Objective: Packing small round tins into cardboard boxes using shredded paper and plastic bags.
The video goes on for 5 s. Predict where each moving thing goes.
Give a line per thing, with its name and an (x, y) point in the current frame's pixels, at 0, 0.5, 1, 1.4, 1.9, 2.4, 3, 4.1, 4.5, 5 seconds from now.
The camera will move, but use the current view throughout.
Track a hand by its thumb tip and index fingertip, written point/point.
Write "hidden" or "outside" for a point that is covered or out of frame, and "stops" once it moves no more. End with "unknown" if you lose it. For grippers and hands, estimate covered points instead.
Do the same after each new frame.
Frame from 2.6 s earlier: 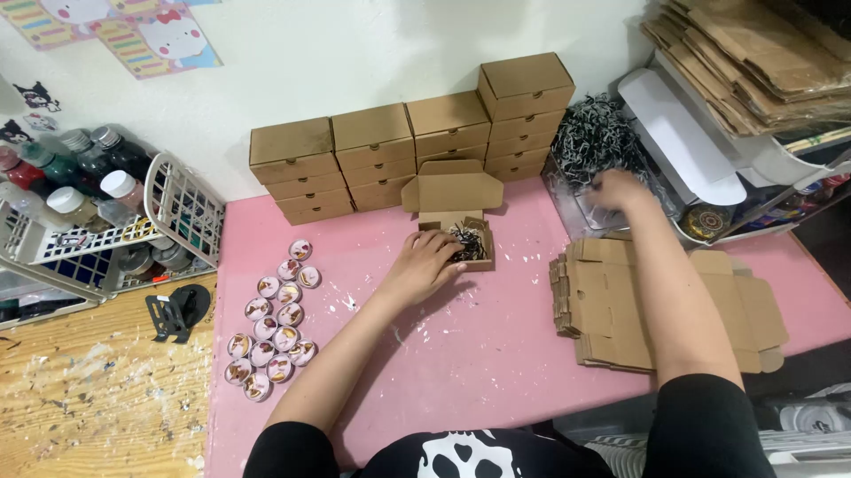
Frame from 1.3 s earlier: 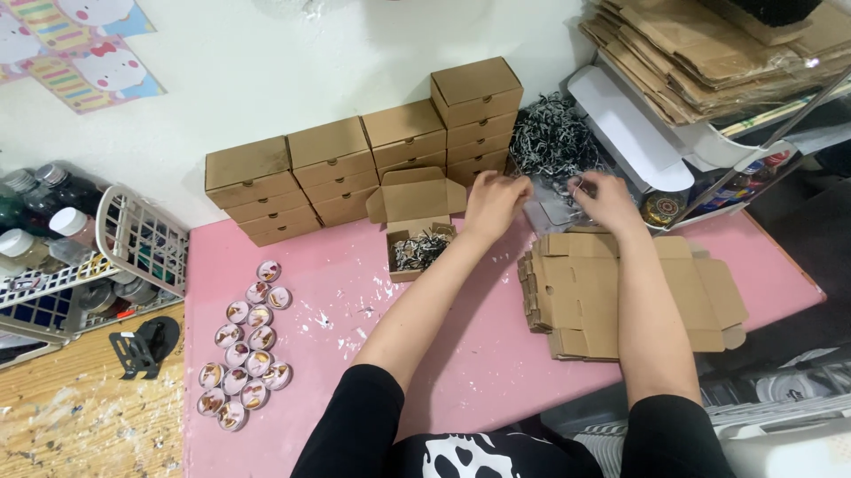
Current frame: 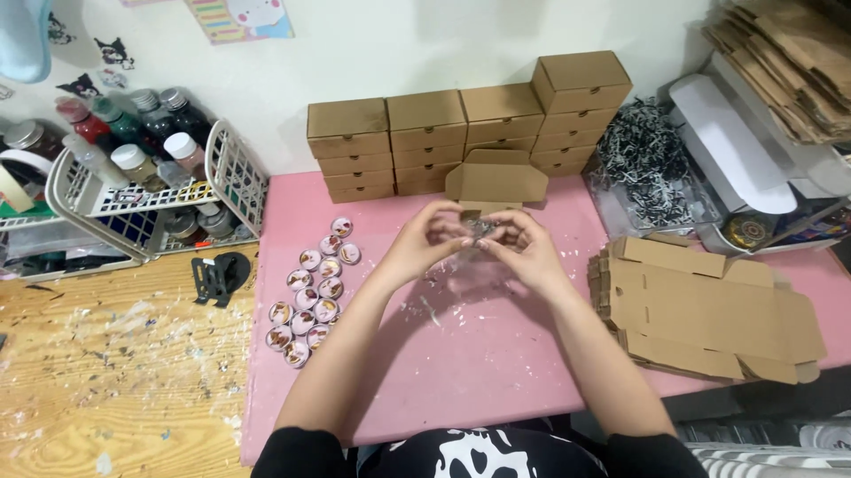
clear plastic bag: (472, 263) (441, 288) (446, 302) (449, 310) (435, 278) (444, 309) (445, 305) (464, 295) (476, 277) (485, 229)
small round tin: (348, 252) (348, 252) (348, 252) (348, 252) (348, 252) (348, 252) (363, 235) (464, 245) (471, 279) (489, 234)
left hand: (464, 243)/(463, 213) (436, 271)/(433, 246) (443, 282)/(441, 270) (440, 279)/(441, 270) (410, 250)/(411, 252) (427, 285)/(427, 271) (433, 283)/(428, 274) (460, 276)/(463, 270) (467, 262)/(470, 254) (464, 230)/(457, 226)
right hand: (485, 245)/(485, 219) (455, 274)/(454, 256) (455, 282)/(456, 275) (457, 282)/(452, 264) (446, 316)/(448, 327) (388, 259)/(386, 249) (368, 254)/(357, 230) (481, 258)/(462, 232) (488, 249)/(473, 230) (509, 238)/(505, 223)

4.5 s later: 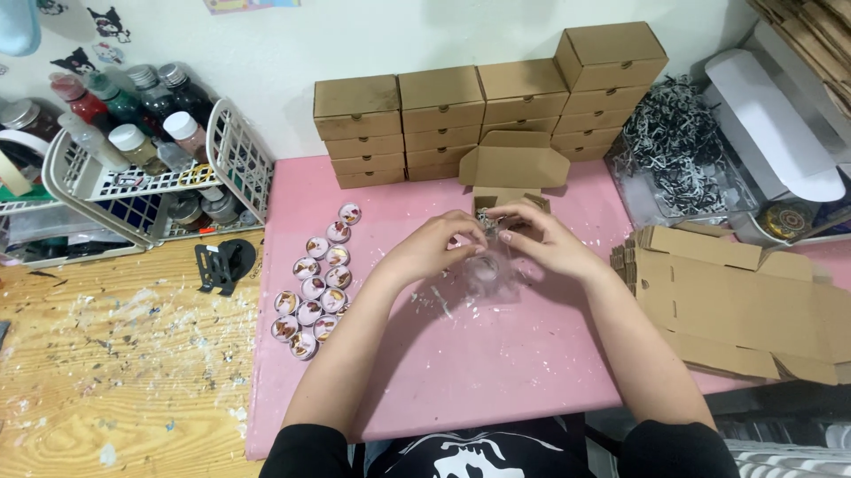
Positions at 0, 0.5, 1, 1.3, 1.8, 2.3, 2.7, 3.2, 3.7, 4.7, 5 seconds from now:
brown cardboard box: (512, 190) (512, 190) (512, 190) (512, 190) (512, 190) (512, 190) (511, 205) (517, 205) (523, 216) (515, 211) (511, 211)
clear plastic bag: (489, 270) (499, 220) (506, 215) (511, 210) (508, 218) (504, 220) (506, 219) (510, 223) (517, 225) (512, 213) hidden
small round tin: (484, 272) (503, 225) (513, 222) (517, 213) (514, 221) (512, 223) (511, 223) (514, 226) (520, 227) (511, 215) hidden
left hand: (480, 254)/(483, 246) (476, 220)/(469, 217) (473, 212)/(474, 210) (479, 196)/(479, 200) (483, 208)/(474, 206) (479, 208)/(469, 193) (505, 254)/(470, 192) (508, 255)/(478, 186) (515, 251)/(463, 181) (508, 237)/(474, 184) (510, 231)/(476, 185)
right hand: (502, 240)/(487, 220) (524, 229)/(519, 213) (541, 214)/(543, 201) (546, 207)/(554, 198) (536, 223)/(537, 217) (519, 234)/(522, 235) (546, 211)/(547, 198) (555, 205)/(549, 202) (558, 207)/(570, 196) (563, 197)/(549, 192) (542, 210)/(546, 191)

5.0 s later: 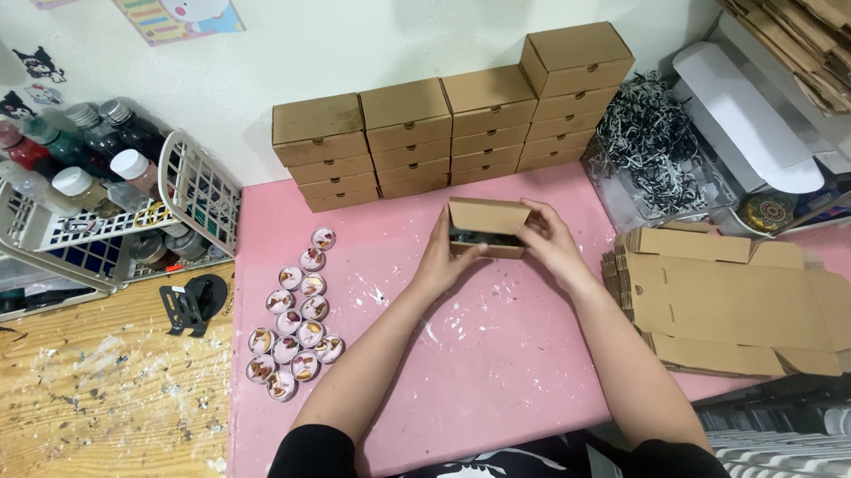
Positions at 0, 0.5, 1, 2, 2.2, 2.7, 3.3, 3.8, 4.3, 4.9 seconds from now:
brown cardboard box: (487, 227) (483, 224) (480, 223) (485, 204) (487, 197) (484, 66) (480, 68) (479, 79) stops
brown cardboard box: (727, 303) (727, 303) (727, 303) (727, 303) (727, 303) (727, 303) (727, 303) (727, 303) (734, 302) (526, 216)
left hand: (487, 248)/(449, 201) (460, 224)/(445, 198) (452, 226)/(440, 201) (480, 237)/(440, 184) (488, 233)/(456, 179) (482, 95)/(444, 51) (474, 91)/(430, 40) (580, 271)/(585, 250) (602, 311)/(610, 278) (512, 263)/(522, 250)
right hand: (518, 223)/(522, 202) (503, 239)/(505, 208) (510, 235)/(528, 199) (529, 207)/(527, 187) (532, 195)/(530, 175) (562, 88)/(582, 45) (557, 102)/(571, 44) (595, 248)/(618, 256) (624, 254)/(628, 263) (503, 294)/(502, 275)

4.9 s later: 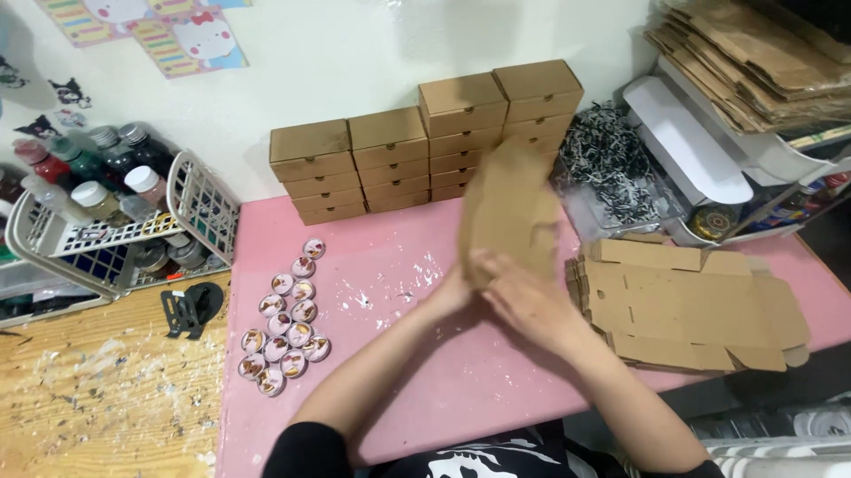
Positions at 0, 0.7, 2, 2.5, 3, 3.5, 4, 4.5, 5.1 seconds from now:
brown cardboard box: (509, 219) (449, 265) (451, 287) (453, 275) (450, 273) (448, 274) (463, 277) (473, 238) (478, 229)
left hand: (499, 266)/(509, 255) (434, 315)/(422, 275) (422, 375)/(427, 263) (433, 320)/(421, 262) (433, 317)/(429, 310) (433, 314)/(428, 315) (440, 326)/(439, 301) (459, 274)/(449, 244) (459, 254)/(447, 218)
right hand: (489, 290)/(488, 273) (458, 318)/(455, 314) (467, 323)/(462, 258) (492, 272)/(464, 261) (470, 328)/(479, 308) (467, 326)/(483, 317) (505, 253)/(529, 232) (502, 210)/(509, 194) (611, 209)/(650, 180)

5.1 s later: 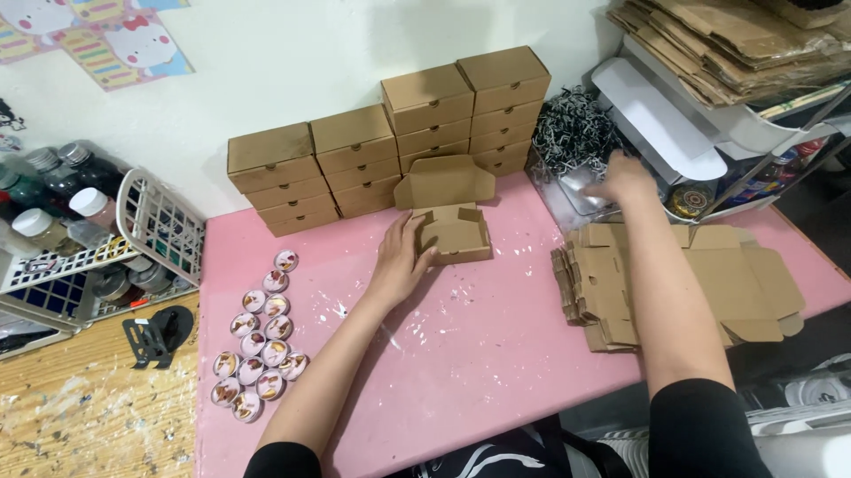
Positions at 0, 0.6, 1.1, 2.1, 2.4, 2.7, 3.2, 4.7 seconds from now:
bunch of shredded paper: hidden hidden (578, 160) (465, 198) (451, 201) (454, 220) (451, 232) (453, 238)
left hand: (435, 251)/(419, 216) (570, 219)/(558, 180) (583, 196)/(569, 127) (453, 210)/(465, 182) (441, 213)/(442, 188) (434, 231)/(438, 209) (431, 240)/(435, 225) (444, 250)/(441, 243)
right hand: (582, 192)/(617, 161) (588, 199)/(609, 162) (577, 164)/(586, 142) (479, 227)/(471, 187) (476, 219)/(465, 178) (477, 219)/(467, 210) (474, 230)/(465, 220) (473, 235)/(472, 235)

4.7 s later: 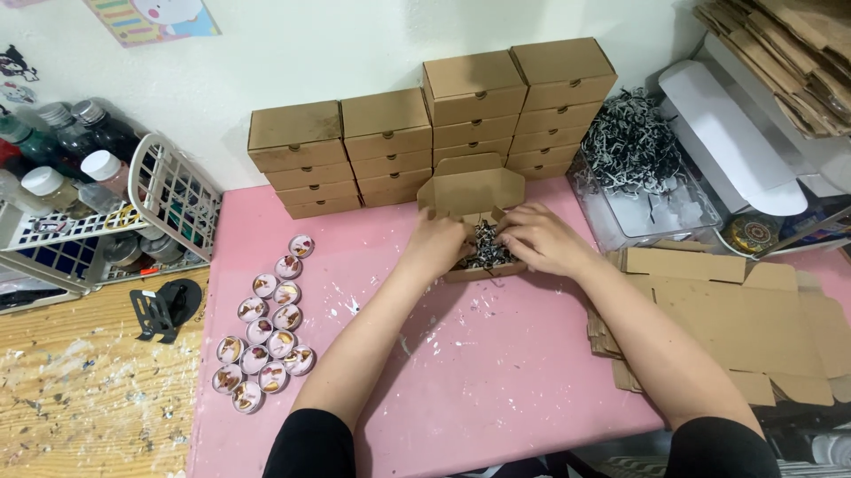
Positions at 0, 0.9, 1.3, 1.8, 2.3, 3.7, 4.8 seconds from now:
clear plastic bag: hidden hidden hidden hidden hidden (418, 269) (414, 303)
left hand: (470, 252)/(468, 244) (466, 260)/(468, 251) (480, 254)/(477, 250) (464, 246)/(470, 236) (445, 250)/(426, 241) (393, 259)/(398, 256) (392, 284)/(394, 276)
right hand: (506, 243)/(503, 242) (504, 253)/(509, 255) (497, 264)/(487, 258) (555, 187)/(547, 179) (630, 205)/(634, 202) (455, 249)/(438, 230) (423, 305)/(417, 274)

